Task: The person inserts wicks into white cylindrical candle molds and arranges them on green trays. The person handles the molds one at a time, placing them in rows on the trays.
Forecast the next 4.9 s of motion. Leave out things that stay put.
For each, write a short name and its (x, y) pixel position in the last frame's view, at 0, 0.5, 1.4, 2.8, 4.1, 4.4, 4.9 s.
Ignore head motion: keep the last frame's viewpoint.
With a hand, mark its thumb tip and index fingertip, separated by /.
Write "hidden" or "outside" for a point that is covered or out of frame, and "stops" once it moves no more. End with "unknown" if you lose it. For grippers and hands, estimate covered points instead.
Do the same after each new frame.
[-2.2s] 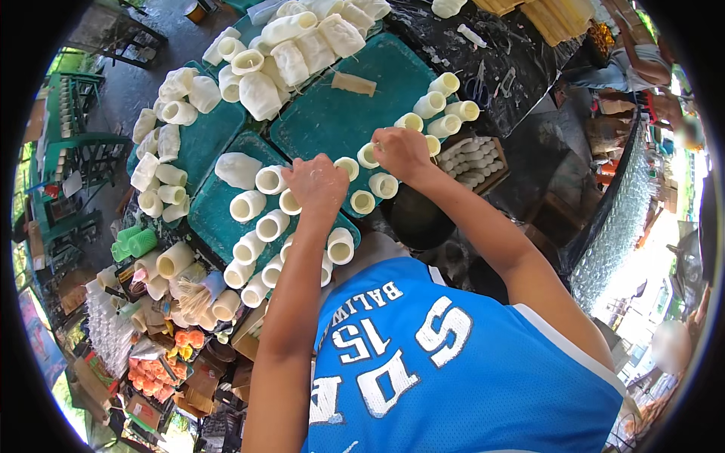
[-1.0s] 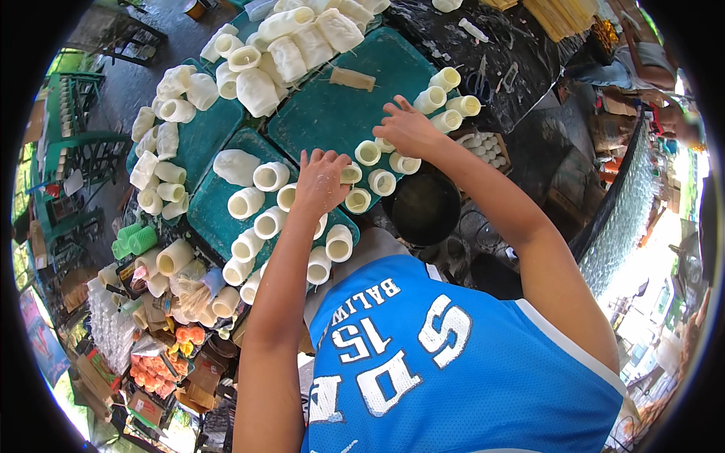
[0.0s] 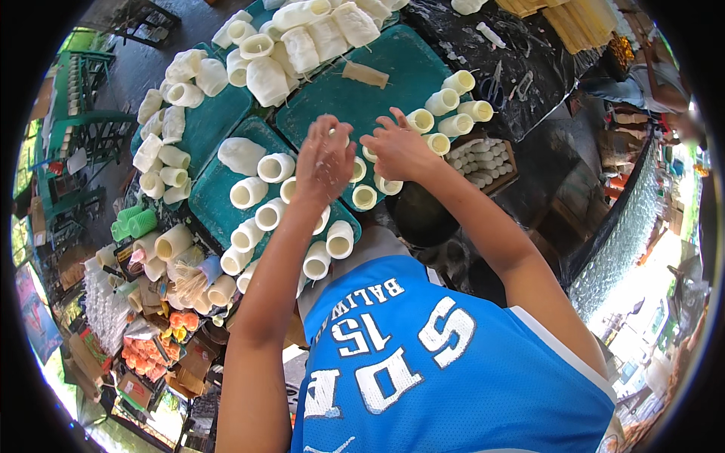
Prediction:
small cream cylindrical candle mold: (336, 135) (330, 136) (330, 136) (330, 136) (329, 151) (319, 153) (319, 153)
left hand: (354, 144)/(345, 128) (335, 173)/(335, 164) (359, 215)/(357, 211) (361, 168)/(367, 148) (323, 160)/(322, 142) (294, 179)/(282, 156) (275, 339)/(267, 332)
right hand: (380, 161)/(371, 145) (376, 155)/(369, 151) (401, 188)/(399, 183) (389, 140)/(384, 132) (378, 136)/(371, 107) (258, 134)/(253, 119) (200, 182)/(192, 168)

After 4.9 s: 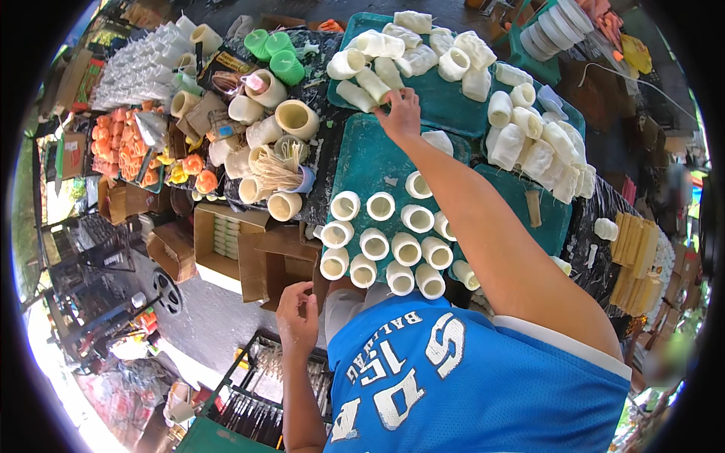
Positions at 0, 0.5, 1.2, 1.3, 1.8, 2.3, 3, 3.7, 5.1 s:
small cream cylindrical candle mold: (355, 96) (351, 91) (533, 213) (536, 224) (505, 226) (506, 223) (515, 230) (511, 231) (507, 229)
small cream cylindrical candle mold: (373, 85) (370, 80) (548, 213) (549, 226) (526, 228) (524, 231) (534, 233) (534, 236) (524, 238)
small cream cylindrical candle mold: (389, 74) (388, 73) (557, 205) (556, 218) (544, 223) (534, 227) hidden hidden (542, 241)
left hand: (312, 297)/(310, 285) (314, 299)/(315, 289) (379, 234)/(385, 221) (390, 239)/(398, 226) (426, 259)/(431, 247) (495, 233)/(500, 211) (510, 239)/(521, 216) (504, 239)/(515, 224) (519, 217)/(530, 194)
right hand: (374, 112)/(384, 98) (369, 99)/(374, 92) (544, 210)/(553, 209) (544, 224)/(552, 225) (507, 228)/(515, 229) (517, 240)/(516, 235) (524, 240)/(533, 224) (526, 241)/(533, 228) (546, 259)/(561, 243)

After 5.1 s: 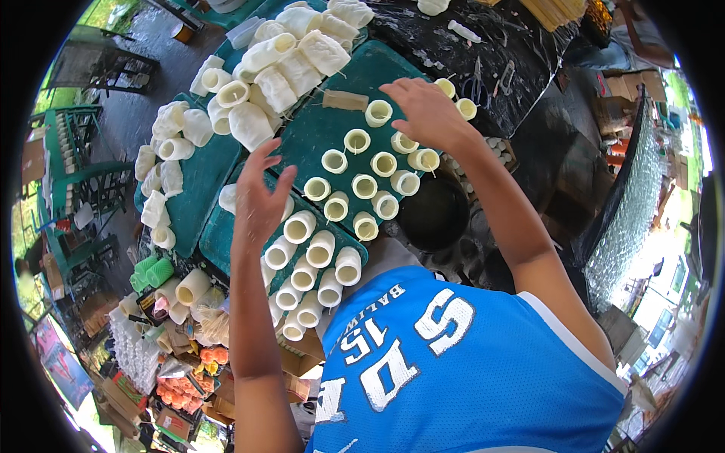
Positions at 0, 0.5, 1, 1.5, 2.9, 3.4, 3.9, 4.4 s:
white textured candle mold: hidden hidden hidden hidden hidden (329, 32) (338, 16) (200, 263)
white textured candle mold: hidden hidden hidden hidden hidden (318, 51) (320, 48) (229, 257)
left hand: (295, 170)/(279, 142) (268, 322)/(248, 307) (287, 346)/(258, 342) (254, 303)/(242, 289) (289, 315)/(274, 303) (278, 338)/(265, 330) (261, 317)/(250, 310) (218, 265)/(181, 260)
right hand: (398, 120)/(385, 90) (332, 199)/(311, 185) (275, 266)/(261, 258) (341, 285)/(334, 265) (349, 122)/(355, 100) (339, 42)/(311, 42) (345, 25)/(336, 24) (209, 265)/(218, 252)

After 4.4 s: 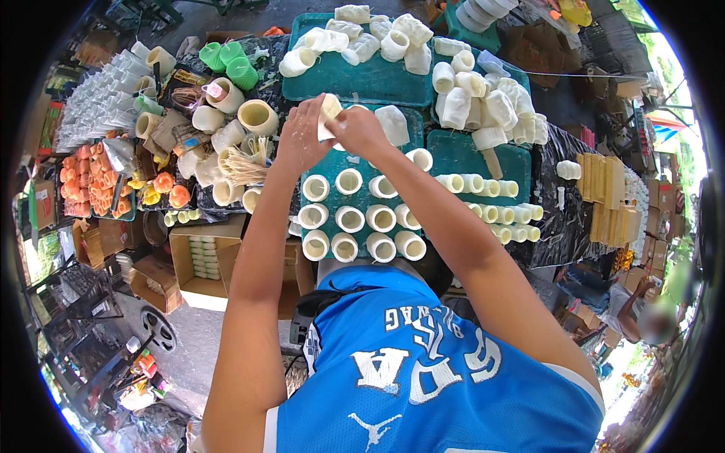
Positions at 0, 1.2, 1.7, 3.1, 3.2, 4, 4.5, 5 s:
white textured candle mold: (328, 117) (340, 101) (334, 113) (324, 150) (324, 150) (316, 155) stops
white textured candle mold: (341, 143) (354, 125) (348, 136) (348, 158) (349, 158) (343, 154) stops
left hand: (333, 136)/(325, 94) (330, 158)/(326, 154) (313, 158)/(316, 148) (315, 148)/(321, 140) (313, 148)/(321, 140) (306, 146)/(312, 141) (305, 149)/(308, 141) (302, 152)/(306, 143)
right hand: (328, 127)/(339, 129) (351, 113)/(354, 110) (344, 124)/(349, 120) (364, 142)/(364, 136) (365, 144)/(365, 140) (349, 141)/(343, 141) (397, 121)/(396, 113) (462, 134)/(473, 135)

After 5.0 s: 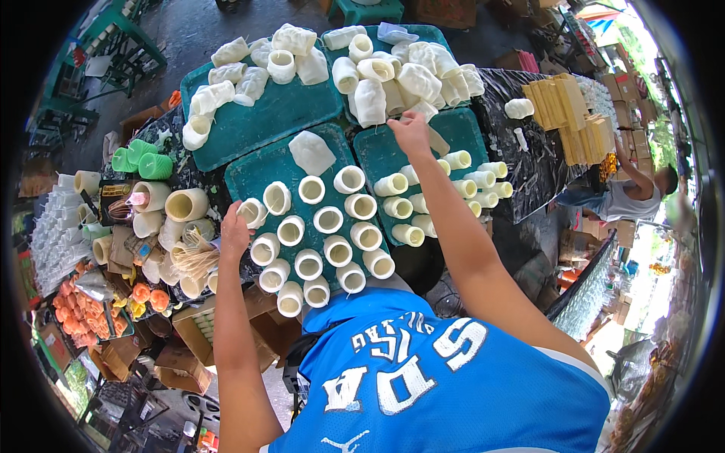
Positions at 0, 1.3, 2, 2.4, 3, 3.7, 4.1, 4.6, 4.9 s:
white cylindrical candle mold: (421, 112) (241, 169) (238, 176) (235, 182) (235, 183) (240, 180) (240, 182) (242, 180) (236, 183)
large lumpy white mold: (312, 152) (312, 152) (279, 130) (268, 127) stops
tall white textured candle mold: hidden hidden (421, 56) (421, 56) (425, 56) (307, 106) (250, 161) (260, 171) (265, 167)
left hand: (239, 216)/(241, 203) (251, 178)/(237, 152) (247, 176)/(230, 171) (243, 182)/(220, 174) (246, 178)/(218, 175) (245, 185)/(227, 173) (242, 182)/(228, 175) (255, 180)/(234, 162) (249, 178)/(232, 157)
right hand: (385, 124)/(398, 118) (247, 178)/(237, 156) (282, 129)/(295, 114) (328, 118)/(345, 107) (418, 56)/(424, 64) (321, 111)/(330, 102) (264, 171)/(266, 160) (269, 170)/(274, 161) (277, 157)/(272, 151)

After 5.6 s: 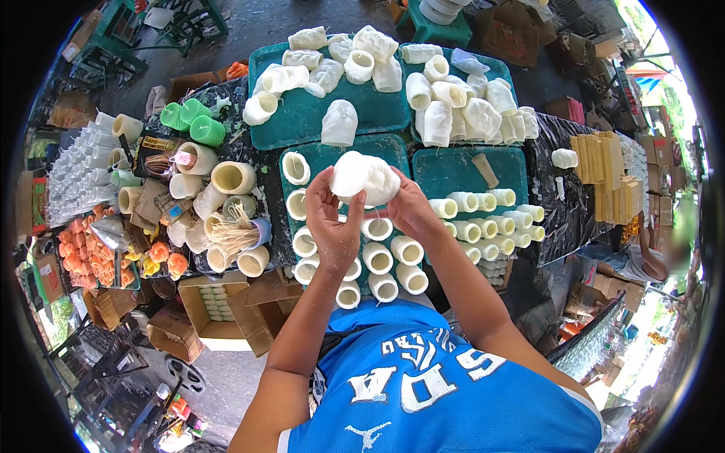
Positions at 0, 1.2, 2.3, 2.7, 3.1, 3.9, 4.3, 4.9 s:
tall white textured candle mold: (364, 179) (244, 321) (368, 388) (374, 399) (378, 405) (362, 406) (345, 385) (300, 294)
left hand: (361, 193)/(329, 167) (204, 324)/(227, 287) (383, 365)/(362, 345) (387, 373)/(369, 361) (392, 377)/(377, 363) (386, 384)/(355, 348) (379, 356)/(328, 318) (276, 274)/(293, 259)
right hand: (377, 180)/(370, 170) (409, 259)/(389, 274) (406, 367)/(409, 362) (412, 386)/(415, 393) (404, 388)/(409, 392) (387, 375)/(389, 373) (368, 349)/(362, 345) (348, 354)/(345, 348)

